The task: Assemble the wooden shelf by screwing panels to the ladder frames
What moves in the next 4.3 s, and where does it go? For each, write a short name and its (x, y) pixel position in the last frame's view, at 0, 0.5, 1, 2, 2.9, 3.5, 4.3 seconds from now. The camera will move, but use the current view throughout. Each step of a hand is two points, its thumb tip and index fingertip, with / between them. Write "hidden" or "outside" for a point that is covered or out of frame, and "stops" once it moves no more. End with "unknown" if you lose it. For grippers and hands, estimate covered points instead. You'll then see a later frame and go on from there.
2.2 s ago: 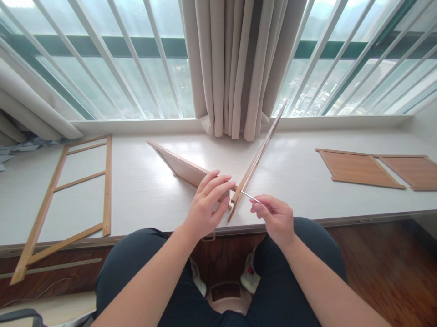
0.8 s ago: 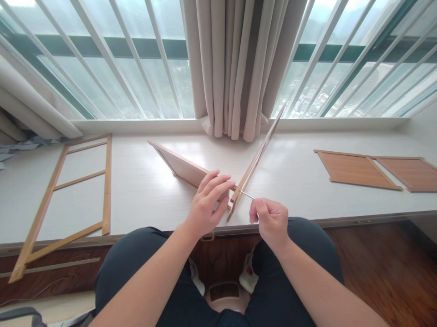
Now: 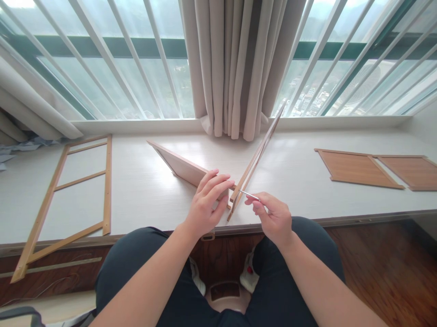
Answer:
silver hex key: (253, 197) (256, 204) (268, 192) (249, 198) stops
right hand: (255, 202)/(247, 201) (265, 200)/(250, 196) (255, 197)/(248, 191) (251, 208)/(245, 218) (253, 205)/(247, 217) (256, 200)/(244, 188) (255, 201)/(241, 213)

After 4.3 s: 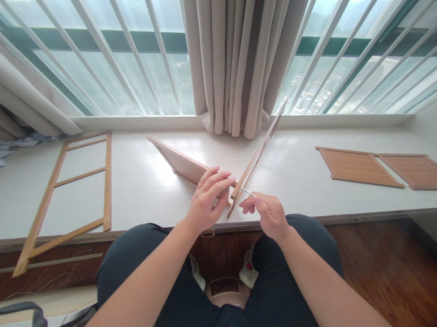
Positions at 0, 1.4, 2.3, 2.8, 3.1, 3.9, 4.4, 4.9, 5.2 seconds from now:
right hand: (256, 198)/(242, 210) (257, 199)/(251, 205) (256, 196)/(251, 214) (256, 197)/(256, 209) (255, 196)/(256, 213) (256, 196)/(260, 213) (256, 193)/(261, 219) (255, 197)/(254, 208) (254, 197)/(254, 207)

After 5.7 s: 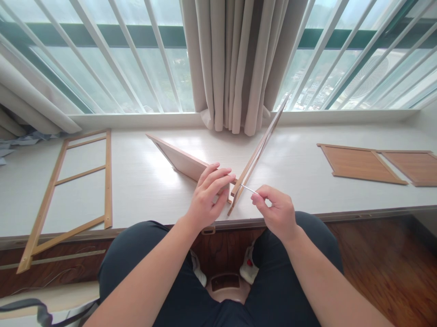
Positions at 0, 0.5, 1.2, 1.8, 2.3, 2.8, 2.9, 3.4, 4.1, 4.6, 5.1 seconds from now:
silver hex key: (251, 191) (250, 189) (249, 190) (250, 190) (249, 190) (256, 181) (254, 182) (254, 180) (251, 183) hidden hidden
left hand: (224, 190)/(234, 179) (224, 190)/(235, 179) (224, 190)/(235, 179) (224, 190)/(234, 179) (224, 190)/(234, 179) (224, 191)/(235, 179) (225, 190)/(235, 179) (215, 186)/(225, 177) (169, 167)/(170, 160) (205, 169)/(209, 161) (208, 165)/(206, 168)
right hand: (254, 195)/(255, 204) (255, 193)/(252, 207) (256, 191)/(250, 211) (257, 190)/(249, 211) (258, 194)/(250, 210) (261, 187)/(253, 200) (258, 186)/(250, 198) (257, 185)/(251, 195) (256, 184)/(249, 192) (248, 186)/(251, 199) (239, 190)/(238, 196)

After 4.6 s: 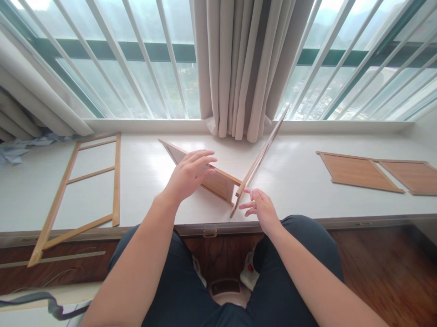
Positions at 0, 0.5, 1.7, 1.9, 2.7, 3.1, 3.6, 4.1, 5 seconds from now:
left hand: (212, 171)/(216, 164) (214, 168)/(212, 171) (215, 167)/(213, 169) (214, 167)/(213, 169) (214, 169)/(216, 165) (204, 164)/(207, 162) (200, 175)/(207, 174) (228, 191)/(237, 181) (230, 190)/(238, 182)
right hand: (251, 189)/(253, 201) (242, 192)/(241, 198) (239, 189)/(237, 196) (239, 189)/(237, 197) (239, 190)/(237, 196) (244, 191)/(240, 195) (254, 193)/(248, 197) (254, 198)/(250, 201) (258, 192)/(253, 193)

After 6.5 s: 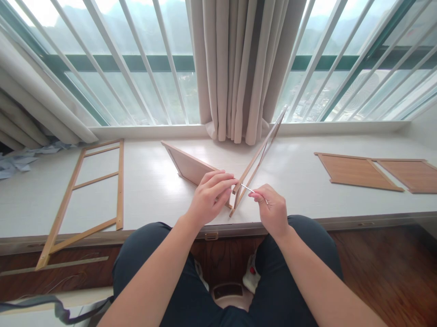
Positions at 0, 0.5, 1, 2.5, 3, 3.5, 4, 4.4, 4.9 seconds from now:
silver hex key: (251, 191) (248, 189) (246, 187) (246, 187) (247, 189) (248, 188) (247, 217) hidden hidden
left hand: (228, 190)/(238, 183) (228, 190)/(237, 184) (228, 190)/(238, 184) (228, 191)/(238, 183) (228, 191)/(238, 183) (228, 191)/(238, 183) (221, 200)/(228, 192) (224, 250)/(228, 250) (213, 287)/(217, 288)
right hand: (254, 193)/(250, 198) (254, 194)/(249, 195) (259, 193)/(248, 190) (257, 191)/(252, 189) (254, 193)/(252, 193) (256, 193)/(252, 193) (255, 224)/(249, 226) (231, 250)/(225, 264) (216, 289)/(217, 309)

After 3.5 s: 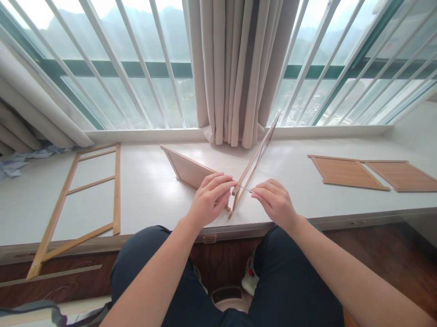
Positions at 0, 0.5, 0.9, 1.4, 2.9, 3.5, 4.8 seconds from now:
silver hex key: (246, 190) (246, 217) hidden hidden hidden hidden hidden
left hand: (227, 193)/(236, 184) (220, 201)/(227, 193) (224, 251)/(227, 251) (214, 287)/(217, 289) outside outside (237, 249)/(236, 253)
right hand: (253, 194)/(250, 194) (253, 224)/(248, 227) (231, 250)/(225, 264) (217, 289)/(218, 310) outside/(227, 326) (216, 322)/(228, 318) (236, 258)/(232, 264)

